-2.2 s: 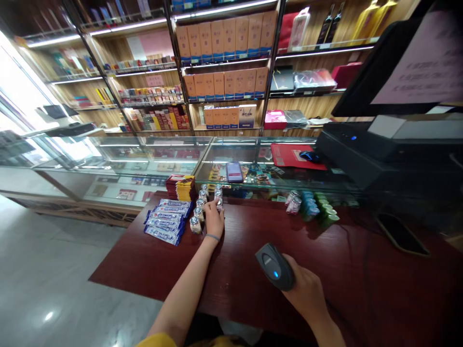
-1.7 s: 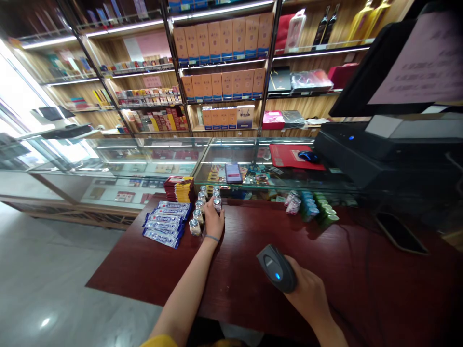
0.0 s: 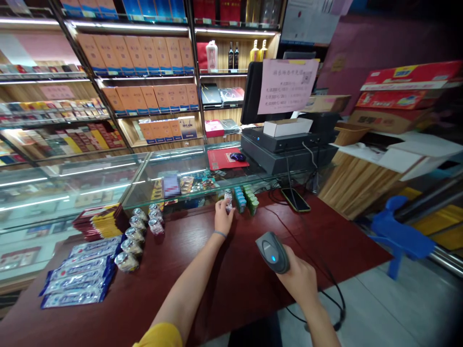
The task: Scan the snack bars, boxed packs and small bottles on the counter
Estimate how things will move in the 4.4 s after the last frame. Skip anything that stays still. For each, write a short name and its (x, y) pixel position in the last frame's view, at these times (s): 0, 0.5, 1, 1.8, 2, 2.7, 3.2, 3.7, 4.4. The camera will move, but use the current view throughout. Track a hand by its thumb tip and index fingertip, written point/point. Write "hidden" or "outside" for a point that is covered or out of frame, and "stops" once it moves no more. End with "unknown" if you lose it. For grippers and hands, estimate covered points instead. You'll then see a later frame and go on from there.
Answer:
gray handheld barcode scanner: (273, 253) (250, 257) (202, 277) (202, 278) (204, 277) (204, 279) (224, 264) (263, 240) (264, 242)
small pink bottle with silver cap: (229, 201) (193, 222) (159, 240) (152, 240) (154, 239) stops
small pink bottle with silver cap: (227, 198) (227, 198) (227, 198) (227, 198) (227, 198) (227, 198) (227, 198) (228, 198) (220, 208)
left hand: (233, 209)/(230, 200) (190, 220)/(187, 209) (157, 239)/(155, 227) (157, 243)/(152, 235) (159, 241)/(154, 235) (162, 240)/(151, 229) (188, 235)/(184, 220) (229, 205)/(227, 191) (222, 210)/(217, 201)
right hand: (282, 261)/(279, 250) (259, 261)/(255, 249) (215, 276)/(208, 258) (216, 276)/(207, 263) (216, 276)/(207, 264) (219, 278)/(208, 266) (237, 267)/(230, 254) (270, 248)/(268, 237) (271, 250)/(269, 238)

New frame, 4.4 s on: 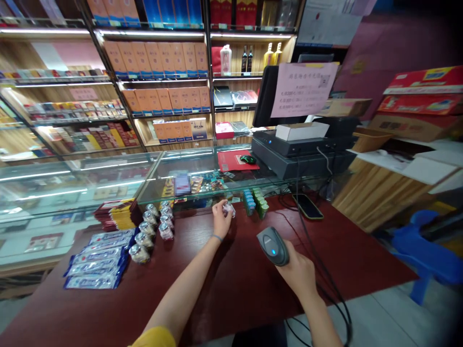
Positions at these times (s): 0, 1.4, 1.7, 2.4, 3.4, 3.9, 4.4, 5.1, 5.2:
gray handheld barcode scanner: (273, 247) (213, 277) (213, 277) (216, 273) (279, 238) (279, 236) (244, 233) (223, 249) (223, 250)
small pink bottle with silver cap: (229, 209) (181, 243) (164, 243) stops
slim blue-green pack: (251, 208) (251, 208) (251, 208) (251, 208) (251, 206) (247, 211) (203, 226) (189, 229) (188, 230)
left hand: (230, 211)/(226, 202) (174, 249)/(172, 236) (165, 251)/(159, 243) (169, 249)/(158, 240) (251, 217)/(249, 201) (250, 214)/(248, 206) (204, 226)/(199, 211) (190, 227)/(186, 215) (190, 227)/(187, 216)
right hand: (280, 255)/(279, 243) (223, 279)/(218, 266) (224, 278)/(218, 267) (227, 275)/(221, 262) (289, 245)/(286, 235) (288, 244)/(286, 234) (249, 239)/(247, 232) (230, 253)/(227, 244) (230, 253)/(227, 245)

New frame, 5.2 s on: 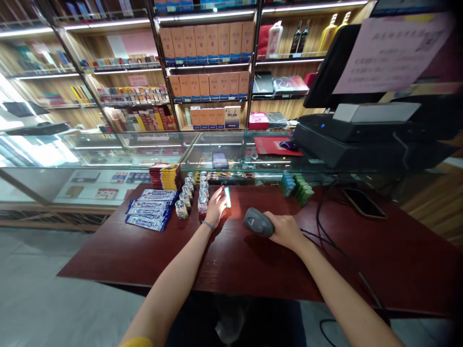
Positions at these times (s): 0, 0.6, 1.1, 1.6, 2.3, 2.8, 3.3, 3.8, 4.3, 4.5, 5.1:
gray handheld barcode scanner: (259, 224) (268, 213) (274, 211) (274, 211) (297, 197) (335, 195) (331, 195) (306, 197) (261, 218) (261, 222) (268, 215)
slim blue-green pack: (227, 198) (223, 191) (220, 180) stops
slim blue-green pack: (289, 188) (289, 188) (289, 188) (289, 188) (291, 188) (292, 188) (289, 188) (246, 192) (229, 194) stops
left hand: (228, 196)/(224, 186) (227, 195)/(222, 186) (223, 182)/(218, 178) (223, 181)/(218, 177) (241, 184)/(232, 172) (291, 195)/(291, 179) (291, 193)/(291, 186) (246, 190)/(241, 180) (228, 192)/(227, 186) (228, 192)/(227, 186) (230, 192)/(223, 185)
right hand: (267, 228)/(263, 219) (276, 219)/(274, 212) (283, 216)/(279, 207) (283, 217)/(279, 207) (299, 205)/(302, 200) (330, 201)/(339, 199) (327, 201)/(336, 199) (303, 203)/(312, 197) (270, 223)/(265, 211) (268, 226)/(264, 217) (275, 221)/(272, 212)

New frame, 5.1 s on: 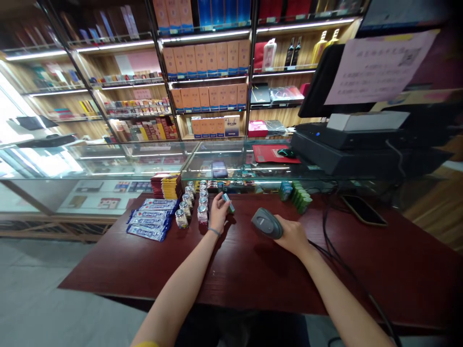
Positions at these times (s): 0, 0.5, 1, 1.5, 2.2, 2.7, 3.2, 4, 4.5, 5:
gray handheld barcode scanner: (267, 224) (269, 222) (272, 221) (277, 218) (322, 202) (323, 202) (314, 203) (256, 232) (260, 227) (264, 224)
slim blue-green pack: (229, 203) (221, 194) (219, 190) stops
slim blue-green pack: (287, 192) (287, 192) (287, 192) (287, 192) (287, 192) (287, 192) (256, 197) (225, 205) (226, 202) (221, 195)
left hand: (229, 201)/(223, 193) (224, 196)/(219, 190) (224, 191)/(218, 187) (227, 190)/(216, 182) (280, 193)/(278, 182) (289, 196)/(288, 189) (256, 194)/(251, 188) (222, 201)/(223, 198) (229, 203)/(225, 196) (226, 197)/(219, 193)
right hand: (274, 229)/(271, 221) (277, 227)/(274, 221) (280, 225)/(276, 219) (284, 223)/(281, 213) (319, 209)/(328, 207) (321, 209)/(329, 207) (310, 209)/(320, 206) (264, 238)/(261, 228) (267, 234)/(264, 224) (271, 231)/(268, 221)

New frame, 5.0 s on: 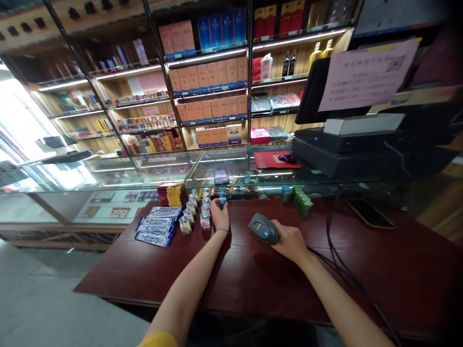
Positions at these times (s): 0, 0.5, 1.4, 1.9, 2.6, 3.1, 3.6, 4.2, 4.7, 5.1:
gray handheld barcode scanner: (264, 229) (266, 228) (309, 208) (319, 207) (297, 213) (257, 238) (258, 238) (262, 233) (264, 233) (265, 231)
slim blue-green pack: (287, 195) (287, 195) (287, 195) (287, 194) (240, 205) (228, 212) (227, 213) (223, 209) (221, 204) (222, 203)
left hand: (227, 203)/(221, 200) (226, 200)/(220, 198) (278, 201)/(277, 187) (290, 200)/(291, 192) (238, 199)/(236, 195) (224, 207)/(225, 202) (224, 206)/(225, 203) (229, 211)/(222, 205) (227, 206)/(218, 203) (229, 205)/(218, 200)
right hand: (272, 236)/(268, 226) (274, 235)/(270, 227) (308, 214)/(315, 210) (315, 212)/(324, 210) (294, 218)/(307, 209) (268, 242)/(260, 223) (268, 242)/(262, 229) (270, 238)/(266, 226) (273, 237)/(268, 226) (274, 236)/(269, 223)

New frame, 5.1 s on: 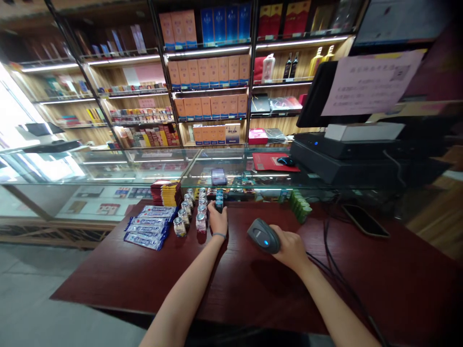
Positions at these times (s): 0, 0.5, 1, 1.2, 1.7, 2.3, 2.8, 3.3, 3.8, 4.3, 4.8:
gray handheld barcode scanner: (264, 236) (290, 220) (321, 213) (323, 214) (326, 214) (315, 216) (260, 238) (253, 248) (262, 237) stops
slim blue-green pack: hidden hidden (286, 194) (288, 193) (289, 198) (270, 201) (226, 220) (222, 219) (222, 214) (220, 214) (219, 212)
left hand: (226, 207)/(216, 201) (254, 211)/(253, 201) (282, 204)/(287, 190) (282, 202)/(289, 189) (287, 201)/(290, 199) (266, 197)/(260, 194) (222, 210)/(225, 204) (218, 209)/(223, 203) (223, 214)/(221, 207) (219, 215)/(219, 207) (223, 215)/(213, 203)
right hand: (273, 241)/(268, 228) (293, 226)/(295, 219) (320, 221)/(327, 217) (322, 221)/(329, 217) (325, 220)/(332, 218) (311, 222)/(320, 217) (267, 244)/(263, 230) (263, 252)/(257, 243) (269, 243)/(265, 233) stops

